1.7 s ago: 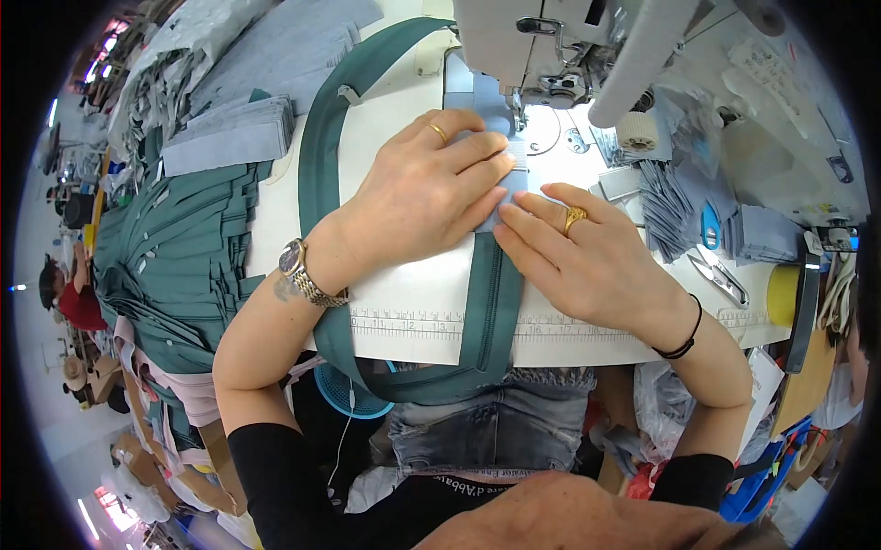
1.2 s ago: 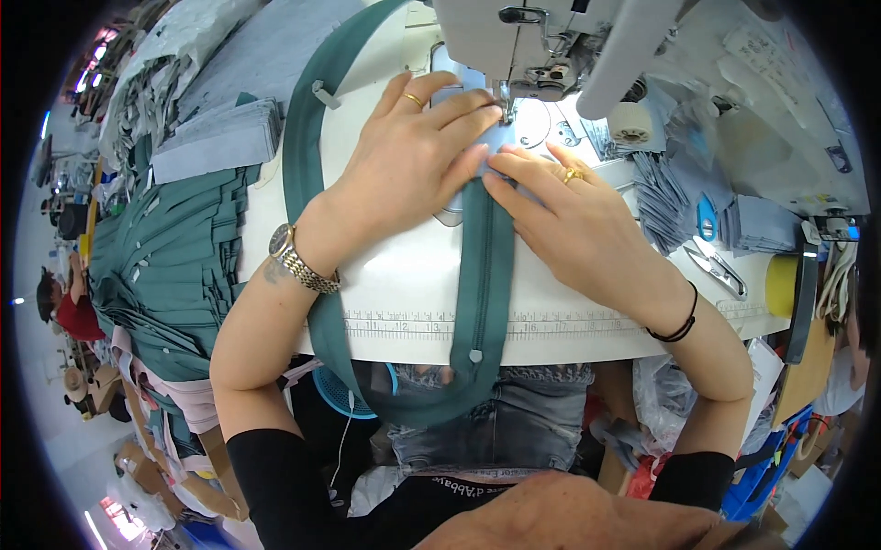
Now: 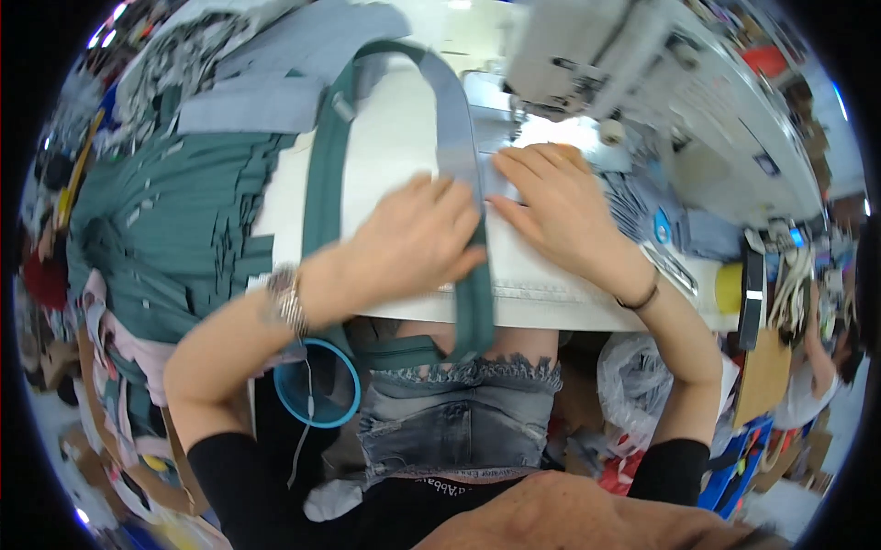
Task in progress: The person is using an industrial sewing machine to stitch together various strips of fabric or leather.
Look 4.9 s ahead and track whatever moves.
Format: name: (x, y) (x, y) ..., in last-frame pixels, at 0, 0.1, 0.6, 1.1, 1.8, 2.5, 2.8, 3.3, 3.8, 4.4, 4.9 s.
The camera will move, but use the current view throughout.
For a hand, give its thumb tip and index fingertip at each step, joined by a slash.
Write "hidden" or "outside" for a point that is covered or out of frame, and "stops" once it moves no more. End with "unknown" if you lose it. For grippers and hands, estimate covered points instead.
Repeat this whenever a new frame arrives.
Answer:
green zipper loop with grey fabric panel: (465, 220) (458, 231) (512, 246) (476, 215) (492, 222) (484, 220) (482, 212) (480, 223) (480, 210) (473, 208) (469, 187)
left hand: (472, 253)/(459, 218) (454, 320)/(466, 277) (374, 254)/(423, 238) (447, 244)/(479, 194) (489, 192)/(490, 139) (480, 185)/(498, 149) (478, 162)/(486, 129) (477, 188)/(496, 165) (477, 161)/(493, 118) (356, 164)/(344, 168) (453, 174)/(483, 136)
right hand: (498, 201)/(497, 162) (431, 192)/(446, 162) (631, 304)/(640, 248) (508, 408)/(503, 401) (524, 222)/(519, 202) (532, 210)/(513, 169) (520, 263)/(504, 246) (514, 245)/(503, 209) (515, 236)/(500, 176) (505, 227)/(498, 173) (507, 231)/(497, 193)

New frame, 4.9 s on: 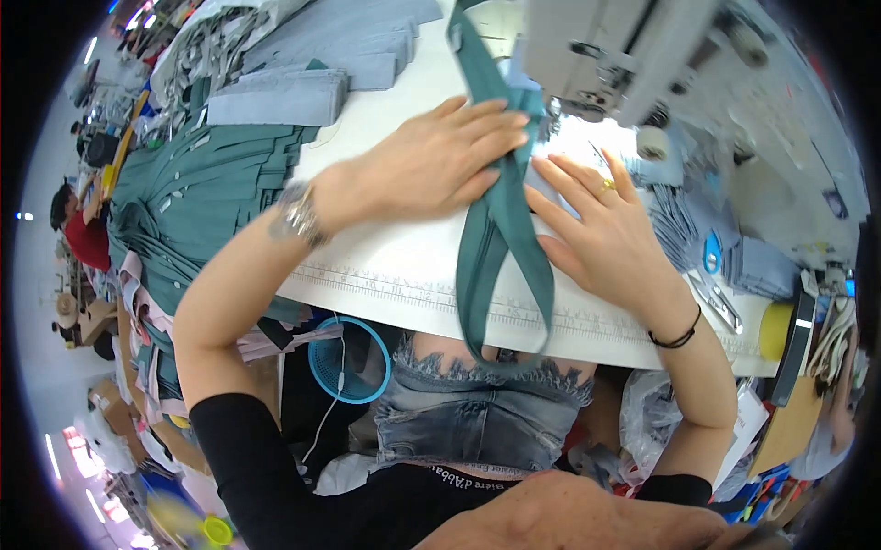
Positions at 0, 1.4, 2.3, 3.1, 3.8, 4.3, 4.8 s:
long grey fabric strip: hidden hidden (720, 258) (447, 186) (431, 170) stops
long grey fabric strip: hidden hidden hidden (706, 310) (492, 247) (464, 249) (459, 265)
left hand: (487, 170)/(522, 130) (479, 156)/(507, 125) (670, 243)/(701, 257) (319, 230)/(334, 216) (428, 263)/(431, 248) (366, 247)/(382, 233) (329, 228)/(375, 195)
right hand: (542, 239)/(533, 196) (744, 277)/(752, 283) (746, 266)/(757, 244) (742, 288)/(758, 265) (533, 286)/(524, 242) (516, 306)/(503, 264) (551, 258)/(559, 253)

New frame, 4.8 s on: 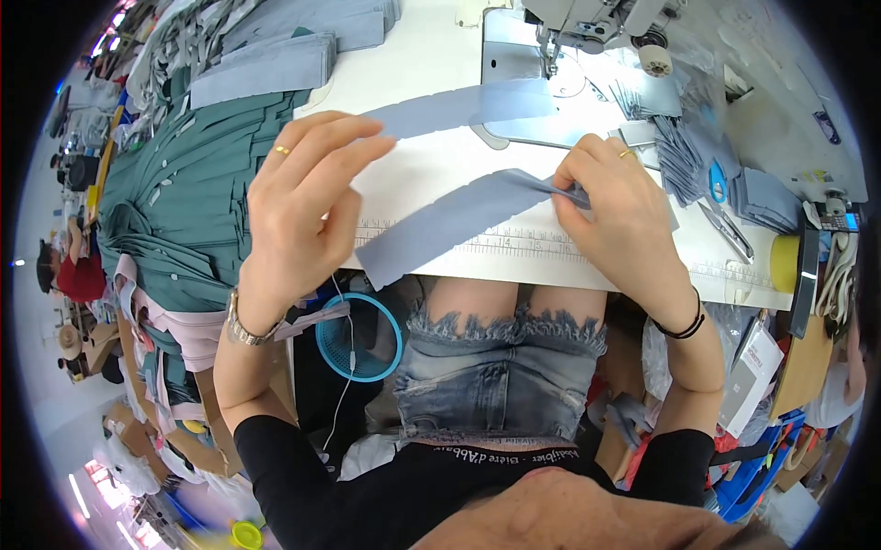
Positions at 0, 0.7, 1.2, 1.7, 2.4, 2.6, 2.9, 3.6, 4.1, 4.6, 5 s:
long grey fabric strip: (440, 109) (440, 109) (440, 109) (440, 109) (423, 120) (371, 124) (396, 116) (493, 101) (441, 102) stops
long grey fabric strip: (471, 209) (512, 202) (511, 183) (467, 185) (449, 180) (435, 184) (438, 175) (506, 158) (488, 157) stops
long grey fabric strip: hidden hidden (491, 219) (461, 224) stops
left hand: (334, 180)/(382, 135) (478, 191)/(484, 179) (481, 191)/(471, 170) (421, 178)/(416, 160) (409, 156)/(409, 109) (364, 143)/(363, 110) (392, 145)/(384, 101) (498, 154)/(496, 93) (591, 114)/(607, 101) (476, 102)/(495, 88) (496, 111)/(502, 107)
right hand: (564, 194)/(572, 186) (555, 220)/(558, 190) (546, 205)/(578, 205) (563, 208)/(529, 185) (540, 222)/(518, 184) (546, 222)/(522, 182) (549, 215)/(525, 172) (551, 216)/(532, 179) (647, 137)/(654, 103) (623, 158)/(629, 115) (526, 174)/(538, 121)

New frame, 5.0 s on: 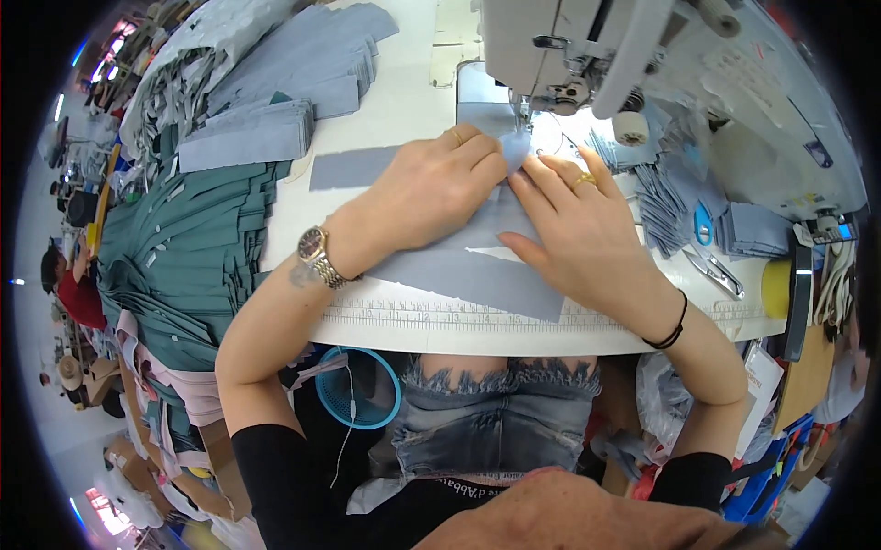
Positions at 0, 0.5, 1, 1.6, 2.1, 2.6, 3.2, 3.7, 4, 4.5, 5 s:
long grey fabric strip: (383, 165) (381, 167) (387, 161) (348, 176) stops
small grey fabric tab: (515, 148) (514, 167) (519, 161) (516, 155) (506, 158) (506, 158) hidden hidden hidden hidden hidden
green zipper strip: hidden hidden hidden hidden hidden (217, 222) (300, 219) (304, 191) (302, 189) stops
left hand: (478, 174)/(482, 170) (466, 184)/(503, 166) (473, 175)/(506, 158) (496, 175)/(514, 157) (306, 166)/(308, 159) (291, 186)/(297, 169) (500, 165)/(504, 154) (500, 147)/(483, 141) (501, 144)/(477, 143) stops
right hand: (510, 235)/(519, 181) (538, 222)/(538, 184) (545, 213)/(546, 177) (552, 212)/(543, 171) (555, 198)/(550, 159) (558, 196)/(553, 160) (548, 209)/(546, 172) (538, 214)/(538, 180) stops

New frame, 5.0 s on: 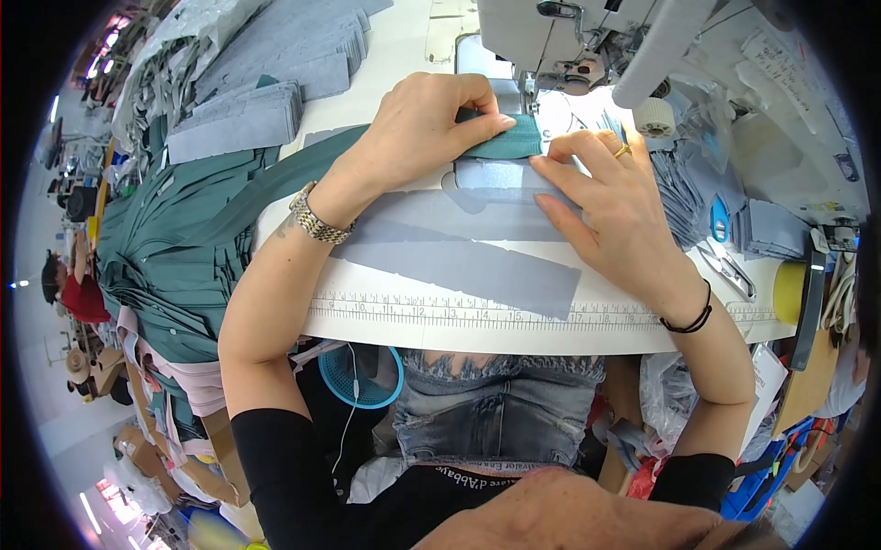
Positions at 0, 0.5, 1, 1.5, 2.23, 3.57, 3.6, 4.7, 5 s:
green zipper strip: (289, 170) (290, 171) (289, 171) (270, 180) (280, 170) (305, 156) stops
left hand: (503, 123)/(478, 118) (503, 122)/(478, 116) (503, 121)/(478, 115) (497, 112)/(477, 119) (508, 126)/(483, 123) (494, 143)/(503, 134) (493, 143)/(502, 134) (489, 153)/(509, 139) (486, 151)/(515, 138)
right hand: (549, 202)/(543, 165) (548, 198)/(544, 160) (547, 201)/(540, 172) (549, 197)/(538, 170) (552, 192)/(535, 169) (554, 184)/(545, 155) (553, 184)/(545, 156) (560, 178)/(555, 166) (565, 172)/(556, 159)

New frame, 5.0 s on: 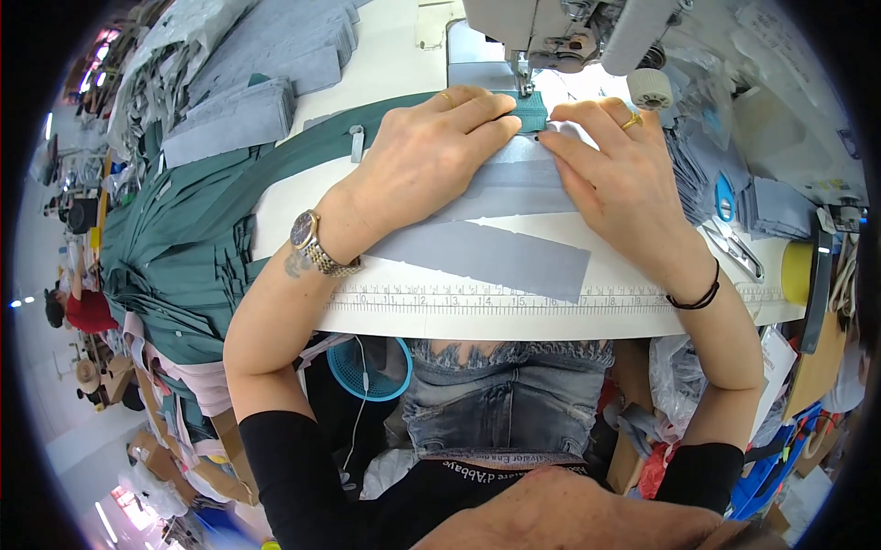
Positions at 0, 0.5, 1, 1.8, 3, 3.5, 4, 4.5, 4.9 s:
grey fabric strip: hidden hidden (217, 130) (387, 112) (386, 124) (386, 123) (394, 112) (390, 104) (388, 82)
left hand: (481, 137)/(511, 123) (494, 143)/(497, 125) (279, 121)/(264, 118) (498, 149)/(518, 125) (499, 147)/(525, 115) (496, 144)/(524, 111) (486, 147)/(503, 126) (483, 141)/(509, 114) (481, 108)/(501, 82)
right hand: (564, 156)/(554, 143) (570, 157)/(552, 126) (571, 154)/(553, 121) (554, 171)/(545, 132) (561, 171)/(549, 141) (577, 147)/(550, 126) (573, 166)/(551, 136) (568, 167)/(546, 129) (570, 156)/(549, 109)

